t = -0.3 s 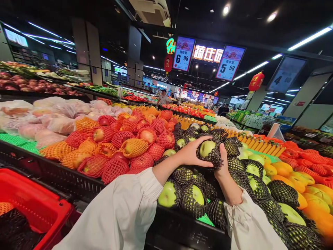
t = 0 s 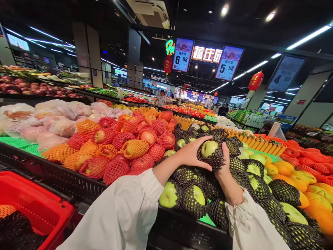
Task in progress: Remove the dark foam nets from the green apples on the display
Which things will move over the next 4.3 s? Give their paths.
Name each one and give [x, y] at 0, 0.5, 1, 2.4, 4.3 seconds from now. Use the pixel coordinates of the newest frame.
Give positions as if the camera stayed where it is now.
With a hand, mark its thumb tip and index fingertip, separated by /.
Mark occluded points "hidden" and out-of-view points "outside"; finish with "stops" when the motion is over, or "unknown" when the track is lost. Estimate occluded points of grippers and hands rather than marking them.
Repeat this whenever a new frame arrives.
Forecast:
green apple in dark foam net: [211, 153] [215, 151] [222, 143] [210, 146] hidden
left hand: [212, 170]/[215, 137] [199, 150]/[204, 144] [212, 155]/[210, 148] [211, 165]/[206, 136] [188, 128]/[183, 122]
right hand: [223, 142]/[214, 142] [231, 141]/[218, 141] [232, 144]/[224, 138] [209, 148]/[215, 141] [221, 145]/[232, 135]

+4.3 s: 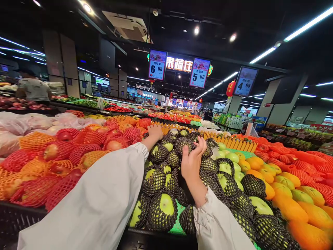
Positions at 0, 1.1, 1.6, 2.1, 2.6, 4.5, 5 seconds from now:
dark foam net sleeve: hidden [191, 141] [187, 143] [181, 147] hidden [187, 147] [185, 147]
left hand: [165, 133]/[160, 127] [186, 149]/[180, 144] [184, 140]/[188, 136] [159, 145]/[159, 147] [166, 152]/[153, 145] unknown
right hand: [187, 146]/[198, 136] [192, 143]/[198, 138] [185, 150]/[184, 151] [183, 150]/[180, 157] unknown

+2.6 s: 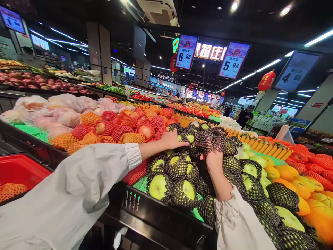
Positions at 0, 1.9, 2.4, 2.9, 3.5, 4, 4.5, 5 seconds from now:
dark foam net sleeve: hidden [212, 142] [210, 142] [207, 141] [200, 147] [193, 151] [198, 150] [198, 148]
green apple: hidden hidden hidden hidden [185, 134] [186, 133] [192, 143] [196, 147]

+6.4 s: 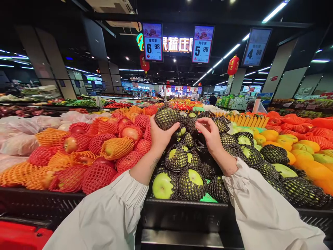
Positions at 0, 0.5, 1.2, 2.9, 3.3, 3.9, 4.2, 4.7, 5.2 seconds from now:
dark foam net sleeve: [167, 118] [155, 114] [162, 123] hidden hidden hidden hidden hidden hidden
green apple: [167, 118] [155, 114] [162, 123] hidden hidden hidden hidden hidden hidden
green apple in dark foam net: [177, 159] [174, 157] [206, 123] hidden hidden hidden hidden hidden hidden
green apple in dark foam net: [274, 155] [274, 155] [274, 155] [274, 155] [274, 155] [269, 142] [235, 105] [184, 131] hidden
left hand: [178, 124]/[160, 115] [167, 119]/[143, 109] [170, 130]/[155, 117] [177, 148]/[178, 144] [179, 146]/[179, 144] [184, 144]/[181, 143] [185, 140]/[179, 144] [165, 133]/[167, 133] [169, 133]/[169, 132]
right hand: [192, 126]/[194, 123] [175, 171]/[165, 147] [198, 125]/[210, 114] [264, 97]/[261, 91] [271, 141]/[283, 145] [261, 145]/[278, 140] [225, 114]/[239, 104] [176, 143]/[186, 136] [189, 124]/[185, 118]

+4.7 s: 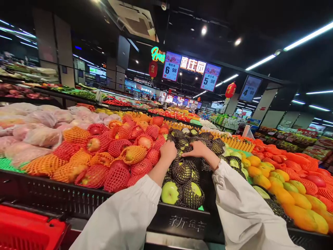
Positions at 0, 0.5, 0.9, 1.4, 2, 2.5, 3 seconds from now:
green apple in dark foam net: hidden hidden hidden [173, 132] [177, 129] [184, 124] [181, 126]
left hand: [173, 147]/[173, 146] [176, 147]/[175, 146] [176, 147]/[175, 146] [177, 149]/[176, 147] [178, 154]/[176, 152] stops
right hand: [182, 157]/[190, 152] [191, 140]/[188, 135] [191, 133]/[190, 132] [176, 137]/[172, 129] [176, 134]/[178, 123] [183, 120]/[184, 122] [176, 131]/[184, 124]

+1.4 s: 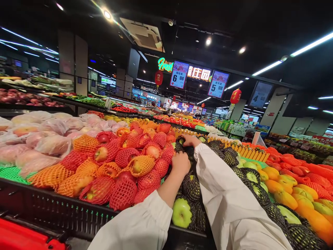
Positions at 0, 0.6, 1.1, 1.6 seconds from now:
green apple in dark foam net: [181, 140] [185, 137] [193, 132] [190, 134]
right hand: [184, 146]/[179, 137] [184, 142]/[186, 131] [192, 128]/[192, 130] [184, 140]/[192, 131]

